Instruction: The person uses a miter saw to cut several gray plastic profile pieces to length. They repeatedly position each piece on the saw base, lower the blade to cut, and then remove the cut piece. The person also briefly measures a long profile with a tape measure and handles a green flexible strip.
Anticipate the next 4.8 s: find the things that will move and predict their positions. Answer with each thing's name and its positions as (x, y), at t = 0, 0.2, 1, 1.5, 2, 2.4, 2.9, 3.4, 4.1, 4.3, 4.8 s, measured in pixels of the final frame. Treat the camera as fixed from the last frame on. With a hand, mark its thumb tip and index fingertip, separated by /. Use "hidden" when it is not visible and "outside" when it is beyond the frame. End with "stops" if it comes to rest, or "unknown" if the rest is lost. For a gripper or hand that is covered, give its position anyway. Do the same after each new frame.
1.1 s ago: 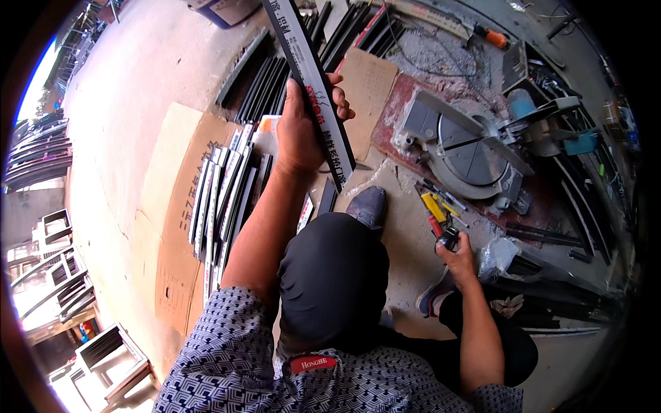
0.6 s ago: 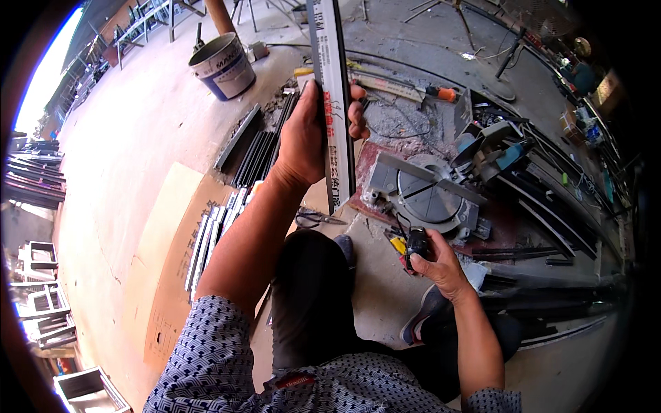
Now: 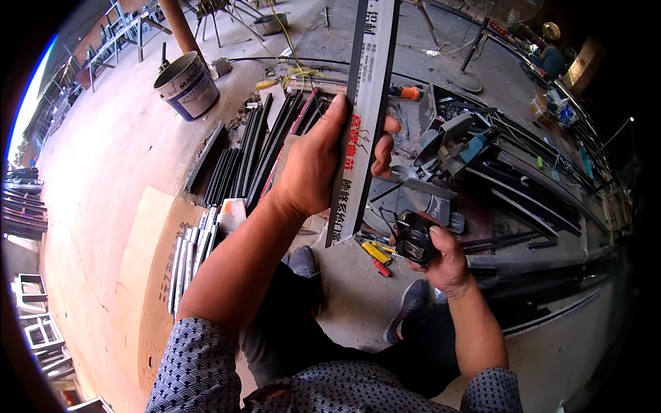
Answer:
gray mitered profile with printed film: (364, 108) (358, 119) (405, 177) (405, 174) (365, 155) (294, 132) (339, 120) (382, 136) (386, 138) (387, 138) (390, 145)
black tape measure with green blade: (415, 239) (422, 237) (425, 244) (420, 237) (429, 243) (420, 244) (399, 253) (401, 246) (401, 245) (401, 245) (393, 245)
left hand: (333, 95)/(396, 123) (329, 99)/(394, 125) (418, 211)/(413, 215) (402, 235)/(395, 218) (385, 175)/(379, 183) (312, 119)/(319, 132) (332, 124)/(350, 154) (374, 149)/(377, 178) (378, 153)/(381, 176) (380, 154)/(383, 177) (392, 159)/(390, 177)
right hand: (433, 228)/(403, 219) (441, 227)/(412, 211) (422, 255)/(416, 228) (410, 247)/(412, 222) (421, 243)/(423, 232) (411, 242)/(411, 240) (395, 230)/(388, 235) (404, 219)/(394, 222) (404, 219)/(393, 221) (403, 220)/(392, 222) (396, 217)/(385, 218)

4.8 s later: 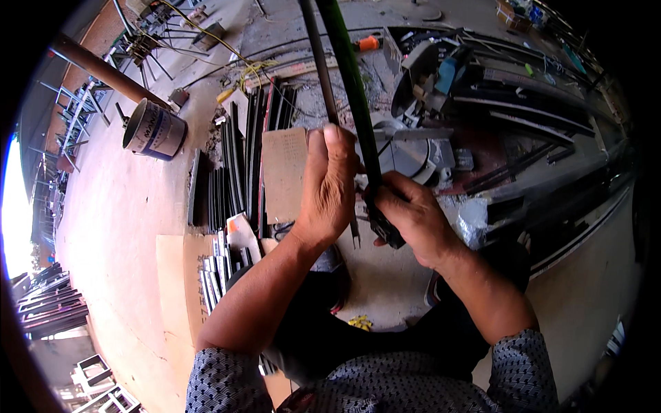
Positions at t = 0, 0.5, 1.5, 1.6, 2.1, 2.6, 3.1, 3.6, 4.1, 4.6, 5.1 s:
gray mitered profile with printed film: (332, 114) (280, 132) (239, 154) stops
black tape measure with green blade: (384, 222) (388, 210) (398, 201) (398, 201) (401, 202) (399, 201) (400, 202) (402, 201) (402, 201) (401, 201) (407, 191)
left hand: (335, 131)/(351, 148) (250, 118)/(307, 119) (169, 139)/(225, 127) (168, 138)/(226, 127) (168, 136)/(226, 123) (171, 134)/(234, 128) (169, 135)/(237, 125) (169, 135)/(223, 127) (170, 137)/(222, 127) (174, 135)/(222, 132) (164, 139)/(225, 127)
right hand: (376, 190)/(366, 194) (373, 206)/(372, 207) (387, 195)/(386, 188) (387, 195)/(387, 188) (389, 195)/(389, 188) (388, 194)/(387, 186) (387, 195)/(387, 187) (388, 195)/(389, 189) (388, 194)/(389, 187) (388, 195)/(389, 186) (392, 186)/(390, 188)

